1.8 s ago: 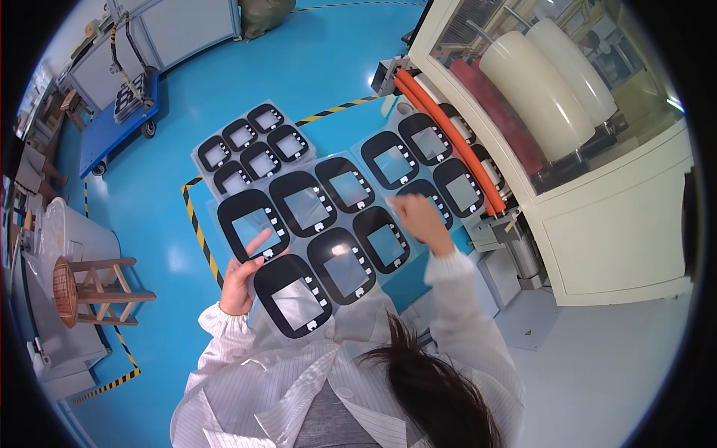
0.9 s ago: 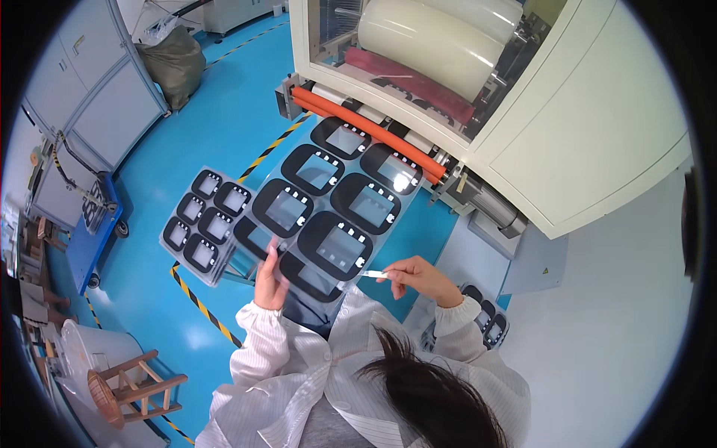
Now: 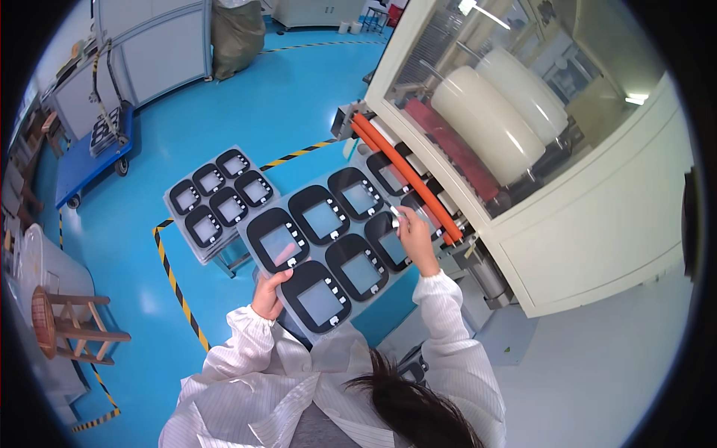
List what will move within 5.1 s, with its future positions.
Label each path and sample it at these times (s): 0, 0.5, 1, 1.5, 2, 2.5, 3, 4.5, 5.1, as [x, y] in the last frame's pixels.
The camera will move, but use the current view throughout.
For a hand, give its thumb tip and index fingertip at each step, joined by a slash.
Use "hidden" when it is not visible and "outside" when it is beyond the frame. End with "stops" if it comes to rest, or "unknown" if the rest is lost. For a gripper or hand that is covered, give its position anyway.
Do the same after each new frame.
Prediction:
small white-handled knife: [393, 209] [345, 181] [344, 213] [393, 315] [380, 285] [369, 290] [363, 287] [389, 317] [387, 281]
clear sheet with six black frames: [334, 242] [310, 255] [288, 269] [297, 258] [303, 275] [297, 271] hidden hidden hidden
clear sheet with six black frames: [403, 188] [403, 188] [403, 188] [403, 188] [384, 208] [373, 217] [344, 233] [276, 266] [226, 189]
clear sheet with six black frames: hidden hidden hidden hidden hidden hidden [400, 193] [400, 193] [372, 212]
left hand: [291, 272]/[291, 245] [271, 285]/[274, 258] [247, 299]/[253, 269] [255, 286]/[260, 259] [273, 289]/[277, 265] [287, 270]/[295, 255] [294, 268]/[295, 255] [225, 298]/[231, 273] [195, 204]/[201, 198]
right hand: [400, 217]/[397, 210] [350, 187]/[347, 178] [352, 219]/[346, 213] [405, 319]/[398, 317] [390, 287]/[381, 290] [382, 293]/[373, 297] [375, 290]/[368, 292] [398, 315]/[390, 309] [395, 284]/[386, 285]

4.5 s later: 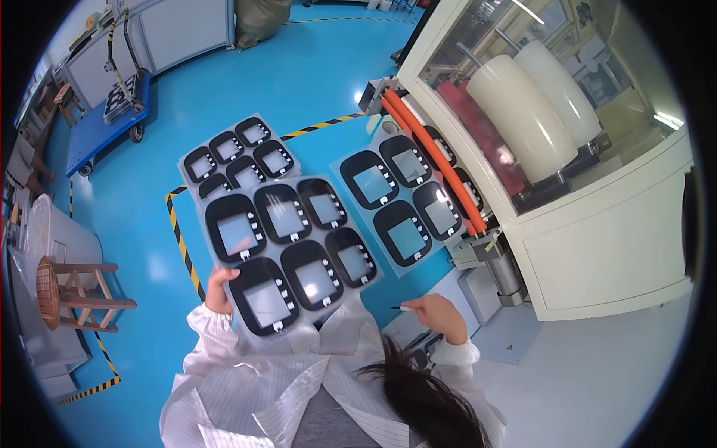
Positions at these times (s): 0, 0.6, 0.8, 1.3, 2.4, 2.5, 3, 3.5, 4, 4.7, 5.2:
small white-handled knife: [402, 308] [405, 271] [407, 274] [397, 270] [364, 166] [356, 162] [329, 173] [325, 180] [299, 195] [339, 332] [357, 307]
clear sheet with six black frames: [292, 244] [245, 159] [248, 164] [239, 163] stops
clear sheet with six black frames: [417, 188] [401, 197] [403, 201] [403, 194] [325, 231] [319, 234] [289, 262] [288, 265] [261, 292] [221, 314] [223, 302]
clear sheet with six black frames: hidden hidden hidden [397, 217] [397, 217] [397, 217] [397, 217] [397, 217] [397, 217] [397, 217] [376, 254]
left hand: [235, 273]/[244, 247] [211, 172]/[218, 166] [206, 174]/[212, 170] [253, 199]/[263, 188] [274, 266]/[282, 240] [270, 269]/[278, 242] [241, 287]/[250, 257] [228, 291]/[237, 260] [208, 317]/[215, 283] [160, 343]/[167, 310] [171, 342]/[178, 310]
right hand: [412, 307]/[405, 300] [414, 275]/[404, 275] [413, 279]/[403, 282] [408, 274]/[396, 278] [370, 176]/[368, 167] [363, 174]/[360, 165] [337, 180]/[334, 174] [334, 188]/[331, 180] [305, 205]/[303, 197] [354, 330]/[349, 323] [369, 313]/[358, 319]

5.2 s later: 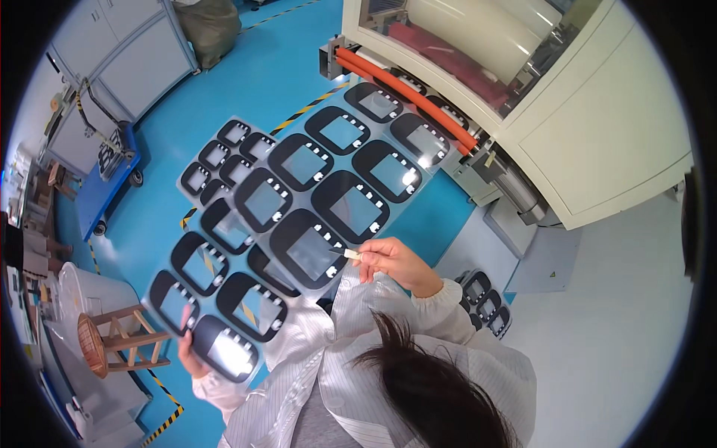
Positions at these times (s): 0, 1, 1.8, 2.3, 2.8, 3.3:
small white-handled knife: [348, 253] [308, 142] [353, 197] [378, 228] [356, 242] [360, 249]
clear sheet with six black frames: [324, 183] [269, 220] [245, 249] [226, 251] [219, 261] [236, 268]
clear sheet with six black frames: [401, 118] [401, 118] [401, 118] [359, 161] [340, 177] [303, 188]
left hand: [187, 332]/[191, 303] [247, 274]/[248, 242] [213, 301]/[214, 268] [189, 305]/[187, 272] [175, 310]/[181, 278] [211, 259]/[236, 238]
right hand: [362, 257]/[354, 266] [318, 151]/[314, 142] [340, 223]/[340, 225] [393, 231]/[386, 234] [373, 245]/[366, 254] [376, 250]/[365, 266]

